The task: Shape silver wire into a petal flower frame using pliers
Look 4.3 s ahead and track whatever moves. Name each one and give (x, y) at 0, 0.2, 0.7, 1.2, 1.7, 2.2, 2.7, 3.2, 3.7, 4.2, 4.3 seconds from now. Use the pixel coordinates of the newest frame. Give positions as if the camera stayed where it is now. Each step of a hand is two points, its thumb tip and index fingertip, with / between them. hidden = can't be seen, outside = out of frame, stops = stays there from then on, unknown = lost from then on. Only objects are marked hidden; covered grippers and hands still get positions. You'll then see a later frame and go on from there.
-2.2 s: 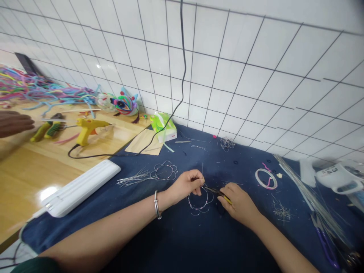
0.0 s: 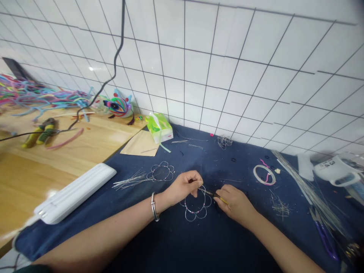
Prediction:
silver wire flower frame: (196, 203) (197, 198) (197, 196) (198, 195) (200, 195) (199, 196) (200, 195) (200, 196) (199, 193) (201, 198) (201, 199)
yellow-handled needle-nose pliers: (218, 196) (220, 191) (217, 193) (216, 192) (216, 192) (216, 193) (217, 194) (216, 195) (223, 191) (220, 196) (220, 196)
right hand: (218, 199)/(216, 197) (221, 195)/(220, 191) (219, 196)/(220, 193) (218, 196)/(220, 193) (219, 196)/(221, 192) (218, 197)/(220, 193) (218, 198)/(221, 200) (218, 198)/(218, 210) (223, 196)/(224, 191) (221, 202)/(221, 197) (220, 202)/(222, 198)

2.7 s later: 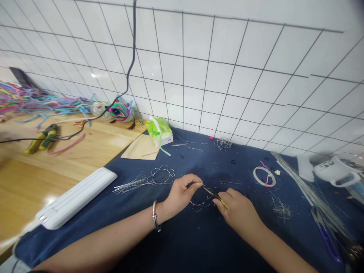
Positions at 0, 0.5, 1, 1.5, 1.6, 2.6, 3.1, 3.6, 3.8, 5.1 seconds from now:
silver wire flower frame: (200, 197) (200, 198) (199, 195) (201, 201) (201, 201) (200, 207) (201, 208) (201, 209) (201, 208) (204, 200)
right hand: (218, 200)/(221, 202) (218, 200)/(218, 212) (223, 198)/(224, 193) (221, 204)/(221, 199) (220, 204)/(222, 200) (222, 203)/(222, 199) (222, 204)/(223, 202) (222, 204)/(222, 201) (222, 204)/(223, 202) (221, 197)/(218, 194)

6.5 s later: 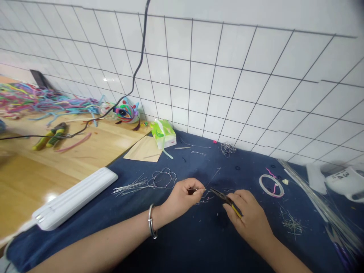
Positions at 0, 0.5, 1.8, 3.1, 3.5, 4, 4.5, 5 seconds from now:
silver wire flower frame: (203, 197) (196, 187) (196, 187) (202, 190) (201, 188) stops
yellow-handled needle-nose pliers: (227, 199) (217, 193) (216, 194) (217, 194) (216, 194) stops
left hand: (203, 191)/(203, 194) (195, 184)/(198, 187) (196, 185)/(198, 190) (202, 184)/(202, 187) (199, 184)/(199, 188) (194, 185)/(197, 189) stops
right hand: (228, 205)/(227, 198) (218, 198)/(219, 193) (219, 199)/(219, 194) (216, 198)/(215, 200) stops

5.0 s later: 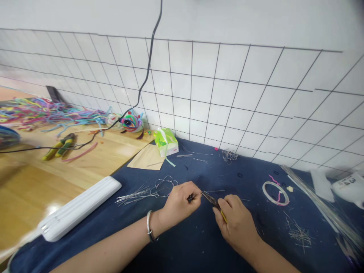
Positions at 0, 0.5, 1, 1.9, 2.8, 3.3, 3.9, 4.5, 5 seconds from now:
silver wire flower frame: (200, 196) (202, 198) (200, 194) (203, 199) (203, 213) (204, 225) (205, 216) (205, 208) (205, 213)
yellow-handled needle-nose pliers: (216, 204) (218, 203) (218, 201) (221, 200) (222, 206) (222, 211) (223, 205) stops
left hand: (196, 194)/(199, 198) (201, 192)/(202, 197) (197, 192)/(200, 195) (203, 193)/(203, 199) (204, 204)/(204, 206) (205, 213)/(204, 214) (205, 204)/(205, 207) (205, 202)/(204, 206) (206, 206)/(205, 208)
right hand: (218, 209)/(218, 207) (219, 207)/(220, 211) (220, 207)/(220, 206) (223, 204)/(223, 201) (224, 208)/(223, 204) stops

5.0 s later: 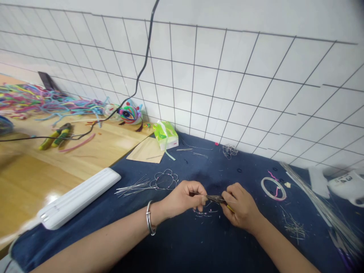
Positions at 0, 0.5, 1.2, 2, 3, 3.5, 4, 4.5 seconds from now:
silver wire flower frame: (206, 206) (206, 207) (206, 208) (206, 196) (207, 202) (206, 204) (202, 210) (202, 210)
yellow-handled needle-nose pliers: (222, 200) (222, 201) (222, 201) (226, 187) stops
left hand: (207, 199)/(206, 201) (206, 200)/(205, 202) (207, 199)/(206, 201) (203, 195)/(206, 199) (210, 200)/(212, 188) (210, 203)/(211, 195) (209, 200)/(208, 200) (207, 190)/(209, 193)
right hand: (224, 204)/(222, 199) (225, 205)/(222, 200) (224, 204)/(222, 200) (227, 191)/(224, 184) (225, 201)/(217, 197) (225, 201)/(217, 199) (225, 198)/(218, 197) (226, 197)/(219, 195)

